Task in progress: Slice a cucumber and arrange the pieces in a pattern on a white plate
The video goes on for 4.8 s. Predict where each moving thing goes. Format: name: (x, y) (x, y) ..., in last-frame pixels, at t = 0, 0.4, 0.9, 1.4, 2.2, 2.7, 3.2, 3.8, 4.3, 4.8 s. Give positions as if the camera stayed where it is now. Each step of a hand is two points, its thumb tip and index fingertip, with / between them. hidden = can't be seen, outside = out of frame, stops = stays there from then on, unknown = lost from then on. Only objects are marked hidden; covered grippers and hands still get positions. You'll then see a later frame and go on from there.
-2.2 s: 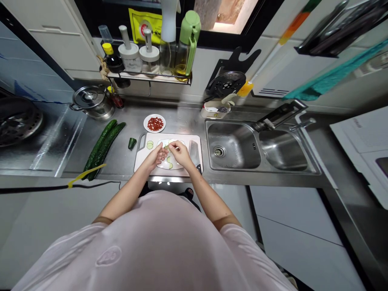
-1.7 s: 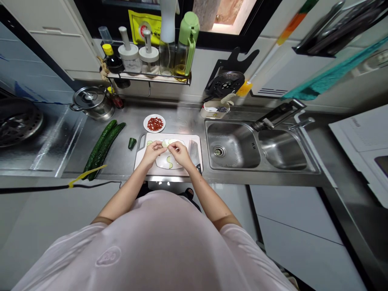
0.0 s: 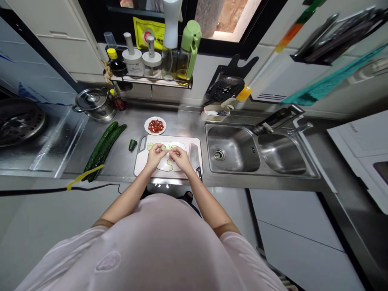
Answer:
thin cucumber slice: (167, 150) (169, 155) (169, 161) stops
left hand: (168, 151)/(165, 148) (167, 157)/(166, 154) (167, 164)/(167, 163) (166, 164)/(166, 164) (167, 167)/(171, 166) stops
right hand: (169, 152)/(171, 152) (174, 155)/(173, 154) (174, 161)/(172, 161) (173, 162)/(172, 162) (174, 161)/(173, 162) (175, 163)/(175, 163) (174, 163)/(174, 162) (173, 166)/(173, 165) stops

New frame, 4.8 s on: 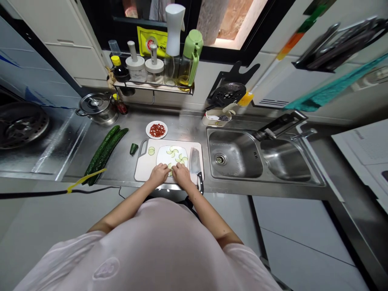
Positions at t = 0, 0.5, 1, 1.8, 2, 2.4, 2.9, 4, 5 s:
thin cucumber slice: (151, 151) (151, 151) (151, 151) (151, 151) (151, 151) (151, 151) (151, 150) (170, 152) (170, 151)
left hand: (168, 172)/(171, 172) (168, 172)/(171, 172) (168, 172)/(170, 172) (163, 163)/(165, 160) (153, 154)/(150, 149) (151, 153)/(148, 151) (151, 151)/(149, 150) (171, 153)/(169, 149) (165, 145)/(172, 159)
right hand: (173, 170)/(173, 170) (173, 170)/(174, 170) (173, 170)/(174, 170) (174, 170)/(173, 169) (174, 170)/(174, 169) (176, 167)/(175, 163) (177, 167)/(176, 164) (174, 151)/(171, 151) (176, 148)/(173, 149)

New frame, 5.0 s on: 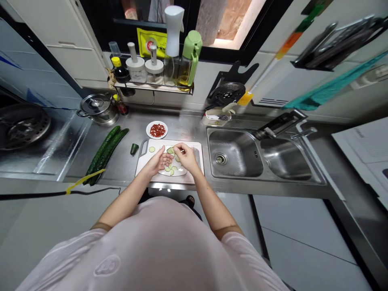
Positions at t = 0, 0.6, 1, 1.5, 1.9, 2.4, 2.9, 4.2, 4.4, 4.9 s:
thin cucumber slice: (170, 151) (169, 150) (168, 149) (166, 149) (166, 150) (166, 152) (165, 155) stops
left hand: (165, 145)/(172, 158) (168, 150)/(166, 146) (168, 150)/(164, 144) (167, 151)/(164, 144) (167, 152)/(164, 145) (165, 151)/(163, 148) (164, 156)/(162, 151) stops
right hand: (176, 148)/(173, 149) (175, 149)/(173, 150) (173, 150)/(172, 151) (170, 152)/(170, 154) (169, 154)/(170, 155) (168, 156)/(169, 156) (168, 159)/(167, 161) (165, 161)/(164, 159) stops

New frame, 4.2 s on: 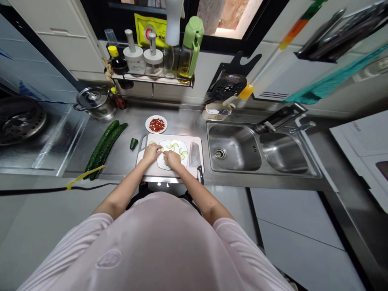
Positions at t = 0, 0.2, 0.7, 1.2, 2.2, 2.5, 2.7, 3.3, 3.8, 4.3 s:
left hand: (162, 151)/(162, 148) (162, 152)/(162, 148) (162, 152)/(163, 148) (162, 151)/(163, 147) (162, 151)/(163, 148) (162, 151)/(163, 148) (162, 151)/(163, 148) (153, 146)/(150, 143) stops
right hand: (166, 156)/(165, 154) (165, 156)/(164, 154) (164, 157)/(164, 154) (165, 156)/(165, 154) (164, 156)/(165, 154) (165, 156)/(165, 155) (165, 157)/(165, 155) (170, 157)/(168, 156) (173, 159)/(171, 157) (176, 158)/(173, 157)

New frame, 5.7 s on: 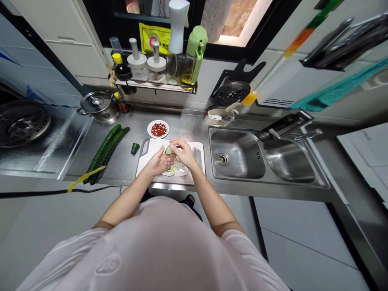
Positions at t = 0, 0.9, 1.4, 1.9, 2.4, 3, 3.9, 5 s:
left hand: (163, 145)/(174, 157) (167, 150)/(163, 147) (167, 150)/(163, 147) (165, 150)/(162, 148) (161, 158)/(160, 157) (159, 158)/(159, 157) (163, 161)/(165, 159) (162, 162)/(165, 161)
right hand: (171, 145)/(171, 148) (172, 146)/(171, 149) (172, 146)/(171, 149) (171, 148)/(171, 150) (169, 154)/(168, 155) (168, 155)/(169, 155) stops

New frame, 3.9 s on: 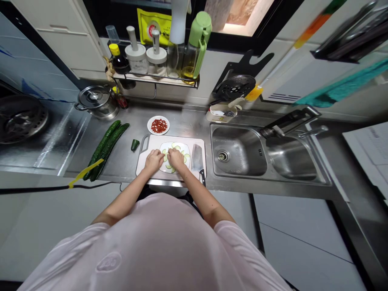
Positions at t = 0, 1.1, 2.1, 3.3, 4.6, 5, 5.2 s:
left hand: (163, 158)/(165, 156) (162, 159)/(166, 158) (162, 158)/(165, 158) (161, 153)/(163, 149) (154, 130)/(153, 129) stops
right hand: (168, 154)/(169, 153) (169, 155)/(169, 154) (169, 155)/(170, 153) (183, 159)/(180, 156) (187, 158)/(185, 156) stops

